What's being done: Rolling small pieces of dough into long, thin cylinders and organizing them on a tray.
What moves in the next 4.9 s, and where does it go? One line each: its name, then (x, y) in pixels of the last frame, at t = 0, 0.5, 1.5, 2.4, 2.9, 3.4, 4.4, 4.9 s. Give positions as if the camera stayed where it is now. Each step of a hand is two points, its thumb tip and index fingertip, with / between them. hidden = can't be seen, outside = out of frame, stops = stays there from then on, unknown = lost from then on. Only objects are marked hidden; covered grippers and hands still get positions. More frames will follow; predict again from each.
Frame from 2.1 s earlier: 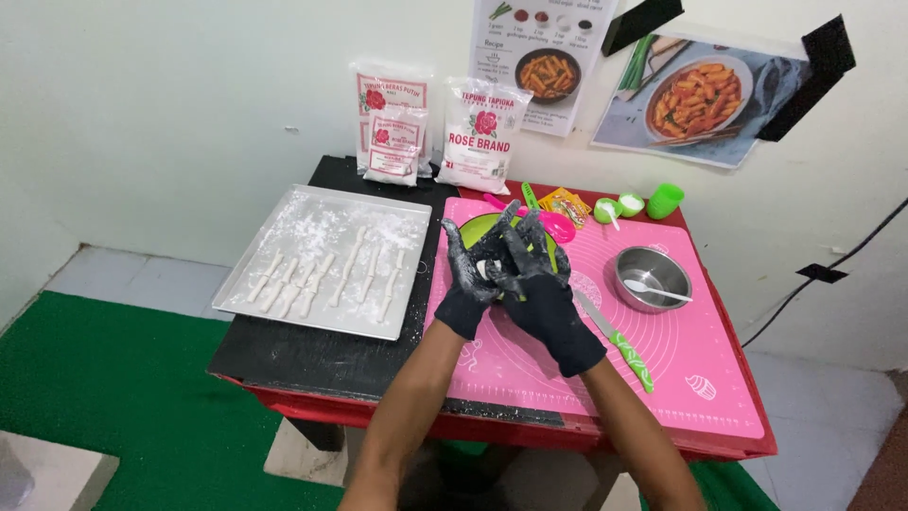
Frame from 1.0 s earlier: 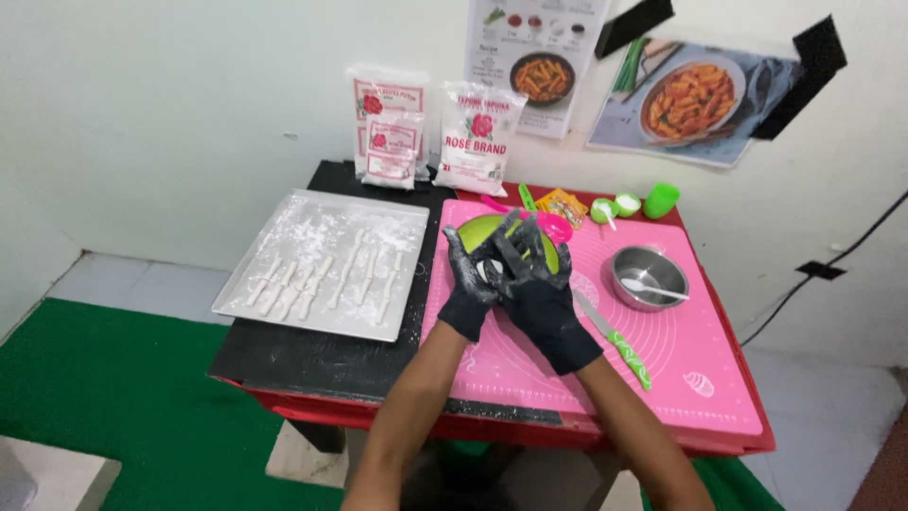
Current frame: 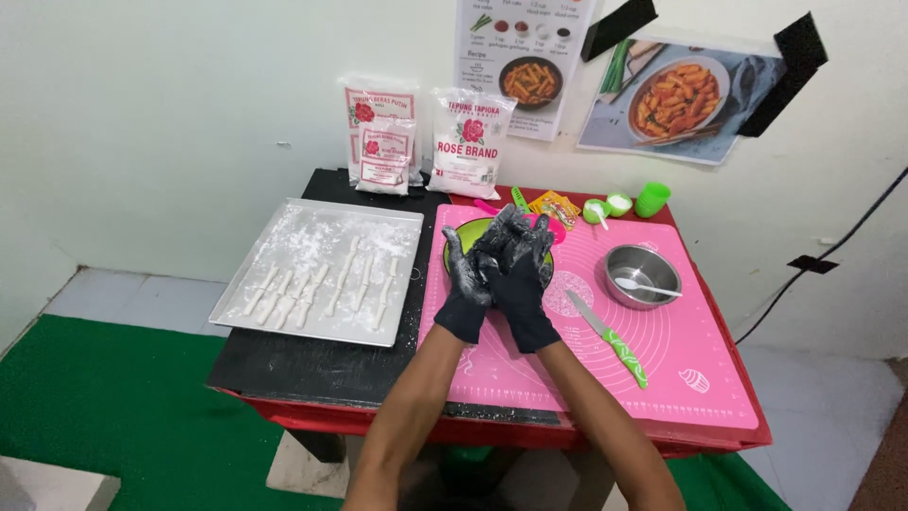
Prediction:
white dough piece: (488, 268) (489, 268) (501, 263) (538, 252) (533, 248) stops
left hand: (443, 214)/(513, 208) (437, 222)/(507, 213) (431, 231)/(492, 216) (420, 208)/(475, 200) (424, 211)/(480, 204) stops
right hand: (481, 257)/(520, 236) (493, 269)/(497, 245) (499, 265)/(501, 246) (543, 224)/(529, 237) (538, 237)/(525, 225) (539, 234)/(524, 220) (531, 240)/(517, 226) (529, 243)/(515, 227)

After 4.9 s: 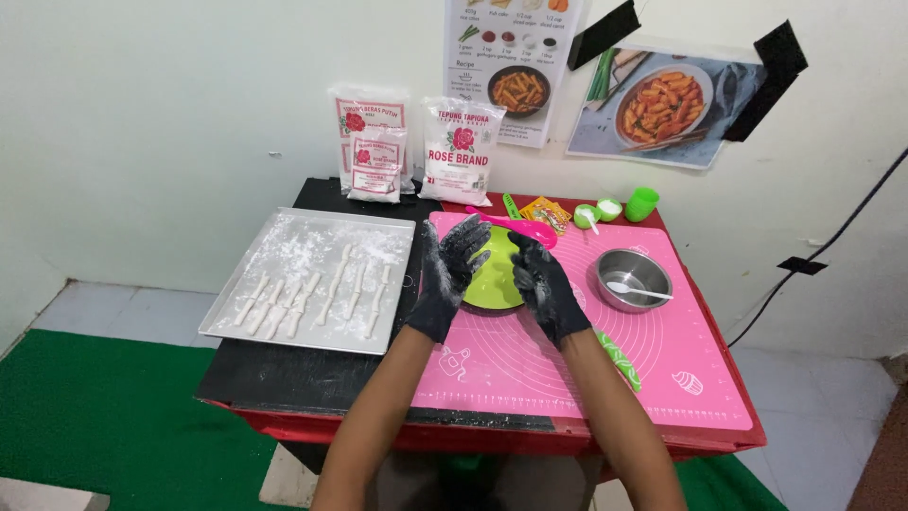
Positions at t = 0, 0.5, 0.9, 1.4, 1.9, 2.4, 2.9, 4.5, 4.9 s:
left hand: (425, 223)/(476, 216) (426, 223)/(478, 216) (429, 223)/(478, 217) (428, 223)/(479, 217) (429, 221)/(481, 217) (450, 213)/(484, 215) (463, 238)/(490, 233) (464, 299)/(492, 292) (455, 300)/(482, 286)
right hand: (524, 250)/(510, 234) (530, 237)/(512, 246) (517, 252)/(505, 232) (526, 235)/(508, 243) (529, 233)/(517, 253) (463, 272)/(452, 252) (468, 267)/(469, 239) (450, 314)/(464, 268) (428, 346)/(463, 307)

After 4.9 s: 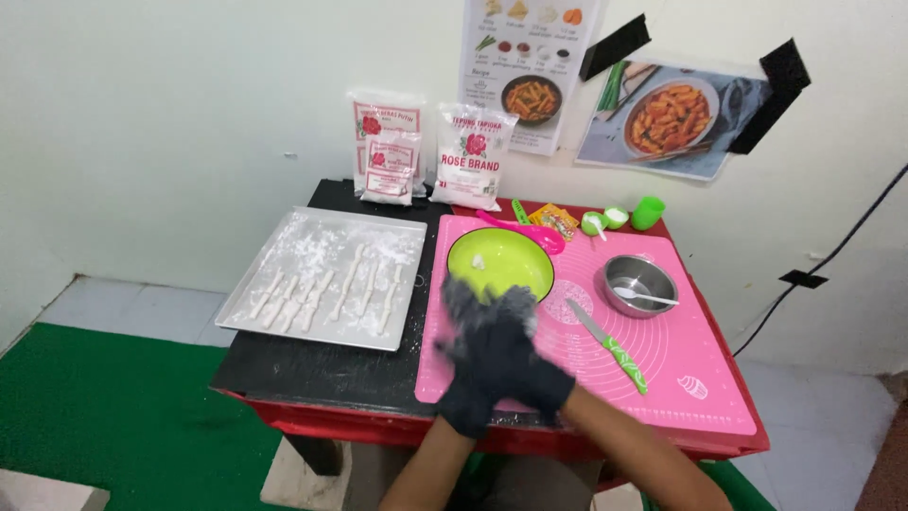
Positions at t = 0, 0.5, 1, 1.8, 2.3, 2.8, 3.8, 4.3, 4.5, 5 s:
lime green bowl with black rim: (499, 268) (499, 268) (499, 268) (499, 268) (499, 268) (496, 267) (483, 241) stops
left hand: (462, 298)/(489, 284) (467, 304)/(495, 285) (462, 304)/(489, 278) (447, 305)/(488, 300) (457, 313)/(499, 311) (492, 299)/(521, 300) (473, 334)/(485, 338) (449, 327)/(493, 316) (417, 324)/(459, 301) (461, 328)/(474, 300)
right hand: (438, 339)/(472, 303) (453, 325)/(482, 287) (529, 354)/(503, 328) (459, 326)/(482, 297) (448, 345)/(460, 313) (489, 334)/(510, 326) (513, 355)/(515, 333) (472, 344)/(487, 312) (475, 366)/(479, 356) (483, 352)/(490, 323)

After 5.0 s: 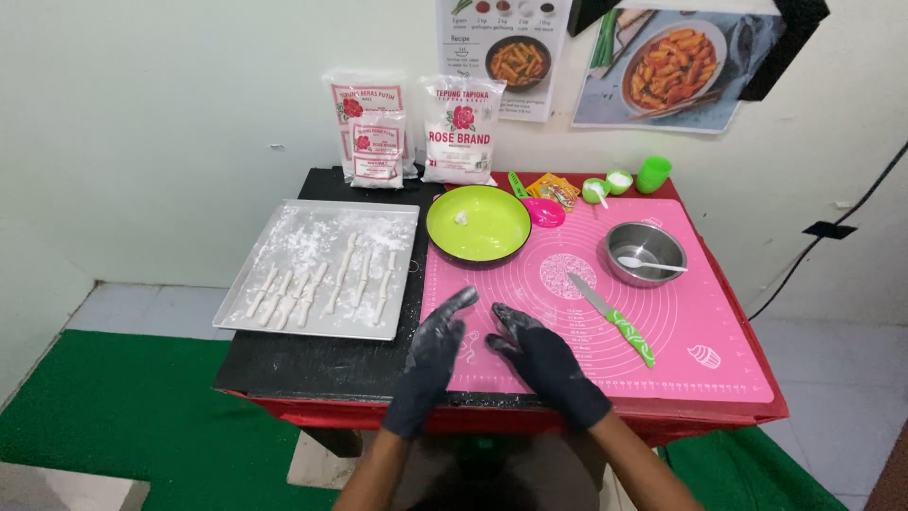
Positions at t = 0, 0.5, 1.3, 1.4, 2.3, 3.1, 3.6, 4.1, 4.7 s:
left hand: (459, 318)/(471, 288) (493, 355)/(493, 318) (449, 272)/(467, 243) (450, 269)/(480, 236) (486, 320)/(511, 290) (451, 285)/(491, 268) (443, 299)/(493, 286) (427, 302)/(469, 282) (486, 376)/(484, 331)
right hand: (485, 339)/(492, 308) (481, 355)/(491, 323) (484, 322)/(485, 306) (476, 348)/(480, 334) (479, 366)/(483, 354) (508, 279)/(521, 242) (530, 242)/(525, 224) (482, 322)/(492, 306) (485, 377)/(489, 332)

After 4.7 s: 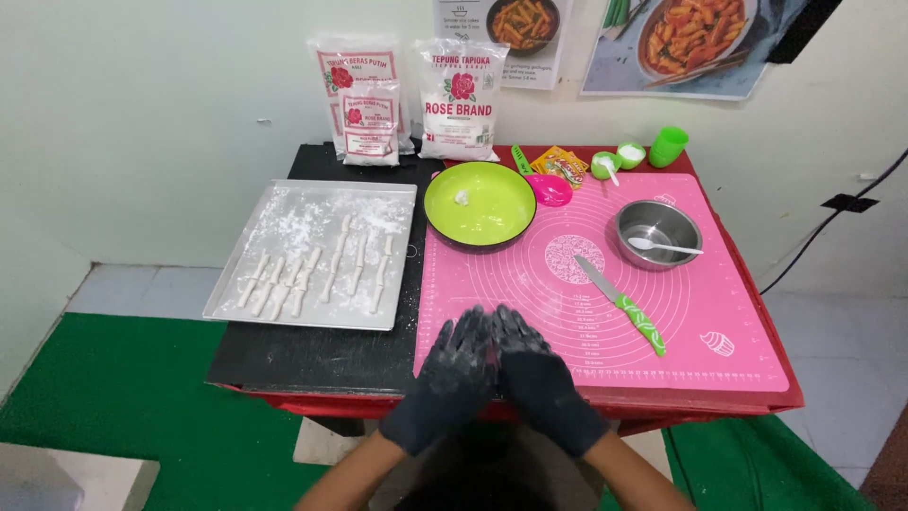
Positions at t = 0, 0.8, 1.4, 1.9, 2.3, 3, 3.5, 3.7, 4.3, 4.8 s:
left hand: (492, 368)/(490, 323) (478, 357)/(485, 316) (483, 330)/(483, 290) (484, 314)/(486, 280) (485, 331)/(484, 292) (490, 319)/(487, 281) (482, 320)/(483, 285) (474, 328)/(483, 296) (484, 301)/(488, 268) (485, 335)/(487, 299)
right hand: (491, 368)/(495, 322) (478, 347)/(482, 309) (481, 331)/(484, 297) (477, 310)/(478, 283) (482, 317)/(487, 289) (481, 311)/(480, 282) (484, 318)/(481, 287) (485, 332)/(482, 296) (470, 296)/(467, 264) (484, 332)/(480, 299)

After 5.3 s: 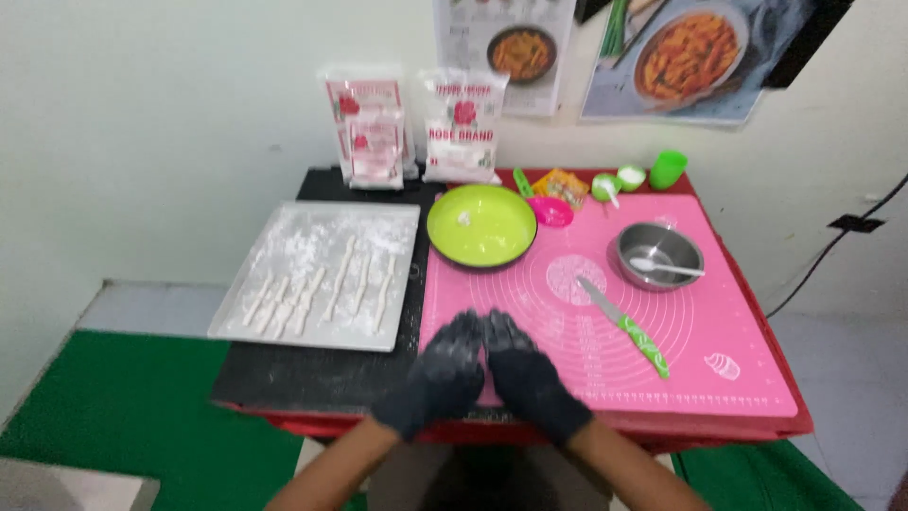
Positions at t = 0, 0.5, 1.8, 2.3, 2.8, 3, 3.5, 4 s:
left hand: (481, 356)/(485, 322) (489, 353)/(488, 313) (487, 344)/(487, 307) (485, 374)/(488, 330) (492, 371)/(491, 330) (489, 347)/(488, 308) (481, 352)/(486, 312) (492, 378)/(492, 331)
right hand: (488, 341)/(483, 309) (474, 345)/(477, 315) (486, 338)/(485, 305) (487, 369)/(488, 330) (487, 367)/(488, 327) (487, 343)/(486, 310) (499, 342)/(491, 311) (487, 363)/(486, 322)

